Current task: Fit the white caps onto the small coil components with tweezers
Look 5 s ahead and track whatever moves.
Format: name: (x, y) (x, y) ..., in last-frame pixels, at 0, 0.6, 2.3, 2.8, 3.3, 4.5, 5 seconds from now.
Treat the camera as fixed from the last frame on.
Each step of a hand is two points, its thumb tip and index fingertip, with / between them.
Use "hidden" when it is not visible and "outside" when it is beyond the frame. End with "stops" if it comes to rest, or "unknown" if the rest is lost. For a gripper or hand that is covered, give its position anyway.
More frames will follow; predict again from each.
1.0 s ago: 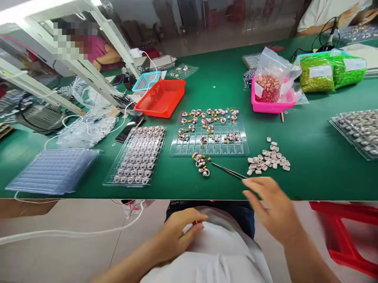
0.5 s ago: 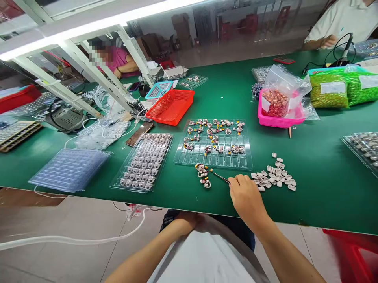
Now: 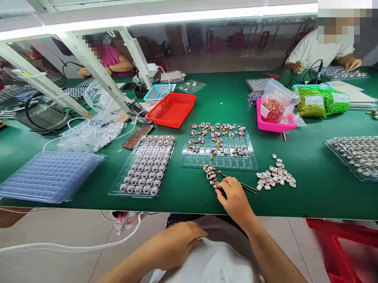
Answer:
white curved wired component with yellow tab: (215, 184) (212, 190) (213, 186) (208, 180) (201, 177) (215, 187) (214, 187)

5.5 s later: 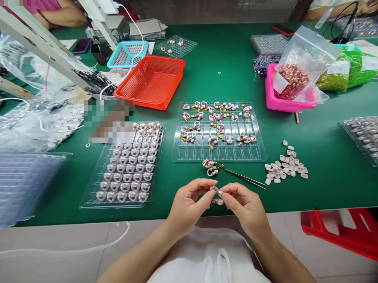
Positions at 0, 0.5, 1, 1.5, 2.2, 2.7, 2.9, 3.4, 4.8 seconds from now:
left hand: (215, 191)/(216, 184) (217, 196)/(225, 192) (216, 194)/(222, 189) (215, 192)/(220, 187) (220, 198)/(222, 188) (222, 200)/(221, 193) (222, 200)/(222, 195) stops
right hand: (222, 193)/(219, 194) (225, 197)/(221, 196) (223, 196)/(220, 195) (222, 196)/(219, 195) (224, 197)/(221, 195) (225, 201)/(222, 198) stops

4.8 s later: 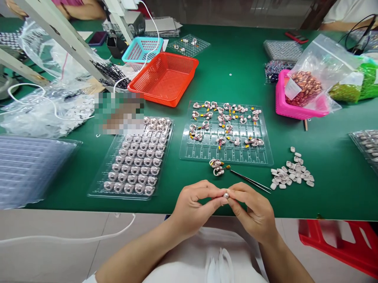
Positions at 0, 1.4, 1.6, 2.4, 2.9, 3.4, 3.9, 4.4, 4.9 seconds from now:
white curved wired component with yellow tab: (226, 196) (224, 197) (225, 202) (221, 203) (220, 200) (219, 193) (222, 195) (221, 193) (218, 192)
left hand: (227, 200)/(230, 197) (220, 193)/(221, 196) (222, 200)/(218, 199) (222, 200)/(227, 197) (218, 196)/(227, 194) (223, 190)/(224, 187) (231, 192)/(226, 190) (228, 192)/(227, 187) (225, 191)/(225, 186)
right hand: (229, 200)/(224, 197) (233, 196)/(227, 192) (234, 200)/(225, 199) (226, 201)/(225, 201) (225, 198)/(225, 203) (224, 194)/(224, 199) (230, 196)/(230, 198) (230, 195)/(229, 196) (227, 195)/(224, 194)

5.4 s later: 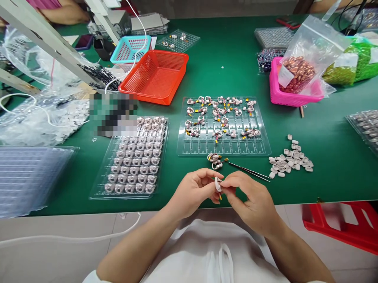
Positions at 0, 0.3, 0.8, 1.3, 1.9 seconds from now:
left hand: (226, 183)/(224, 181) (225, 184)/(222, 182) (226, 196)/(221, 190) (225, 187)/(226, 181) (214, 186)/(220, 185)
right hand: (227, 189)/(221, 189) (224, 187)/(218, 186) (228, 195)/(221, 198) (225, 184)/(226, 188) (221, 183)/(220, 187)

